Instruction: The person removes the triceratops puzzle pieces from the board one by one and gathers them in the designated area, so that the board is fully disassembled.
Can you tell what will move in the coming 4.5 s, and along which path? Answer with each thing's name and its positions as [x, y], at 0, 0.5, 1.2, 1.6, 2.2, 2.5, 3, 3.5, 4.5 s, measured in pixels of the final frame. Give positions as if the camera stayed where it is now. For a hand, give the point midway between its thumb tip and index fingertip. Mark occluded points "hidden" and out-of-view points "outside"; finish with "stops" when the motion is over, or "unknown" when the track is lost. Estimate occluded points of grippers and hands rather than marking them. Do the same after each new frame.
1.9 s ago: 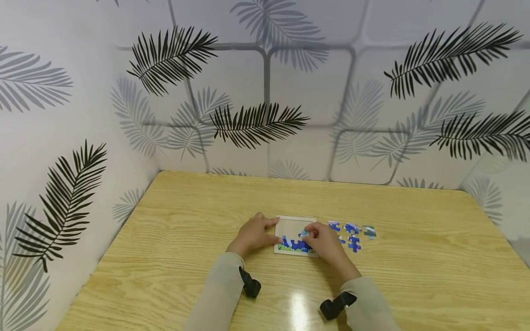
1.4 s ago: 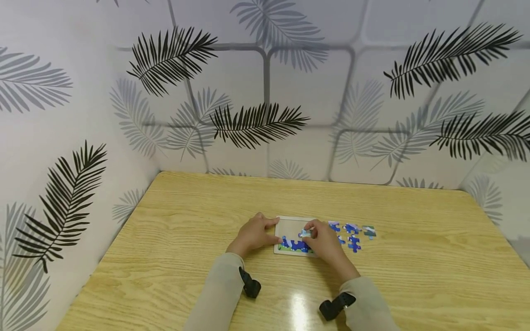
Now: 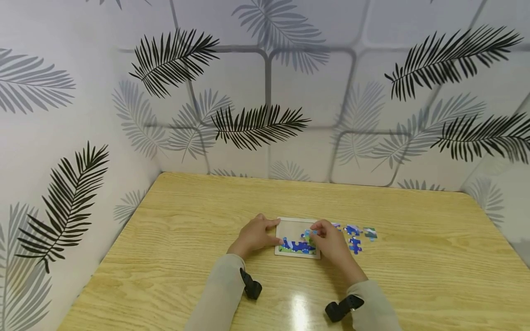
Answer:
light blue and green puzzle piece: [309, 234] [340, 231] [371, 239] [371, 243] stops
right hand: [309, 226] [336, 225] [366, 231] [368, 235] [367, 236] [368, 236] [365, 231] [329, 226] [285, 235]

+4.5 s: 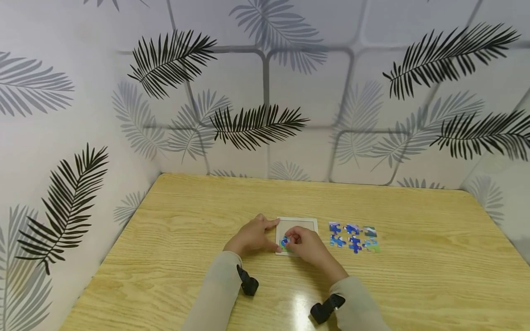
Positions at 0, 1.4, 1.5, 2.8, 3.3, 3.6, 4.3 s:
blue puzzle piece with dark green corner: [284, 244] [285, 243] [285, 243] [338, 258] [336, 258] stops
right hand: [285, 235] [287, 233] [287, 233] [334, 246] [335, 248] [335, 248] [324, 236]

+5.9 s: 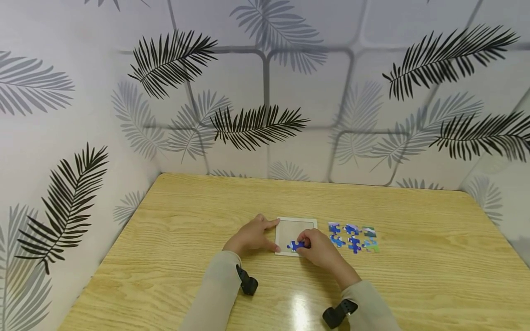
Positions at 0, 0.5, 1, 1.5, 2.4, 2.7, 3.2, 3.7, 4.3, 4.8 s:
dark blue puzzle piece: [296, 246] [296, 245] [296, 245] [317, 244] [356, 261] stops
right hand: [296, 240] [297, 240] [299, 238] [317, 233] [354, 249] [354, 248] [356, 248] [340, 240] [310, 236] [305, 238]

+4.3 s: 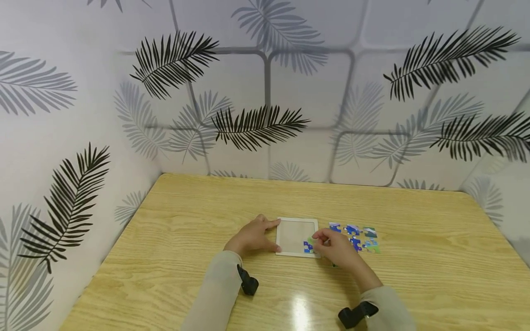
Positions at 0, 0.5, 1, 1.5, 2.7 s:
blue and lime green puzzle piece: [309, 246] [309, 246] [309, 246] [309, 246] [373, 257]
right hand: [311, 236] [306, 238] [306, 237] [308, 234] [365, 243]

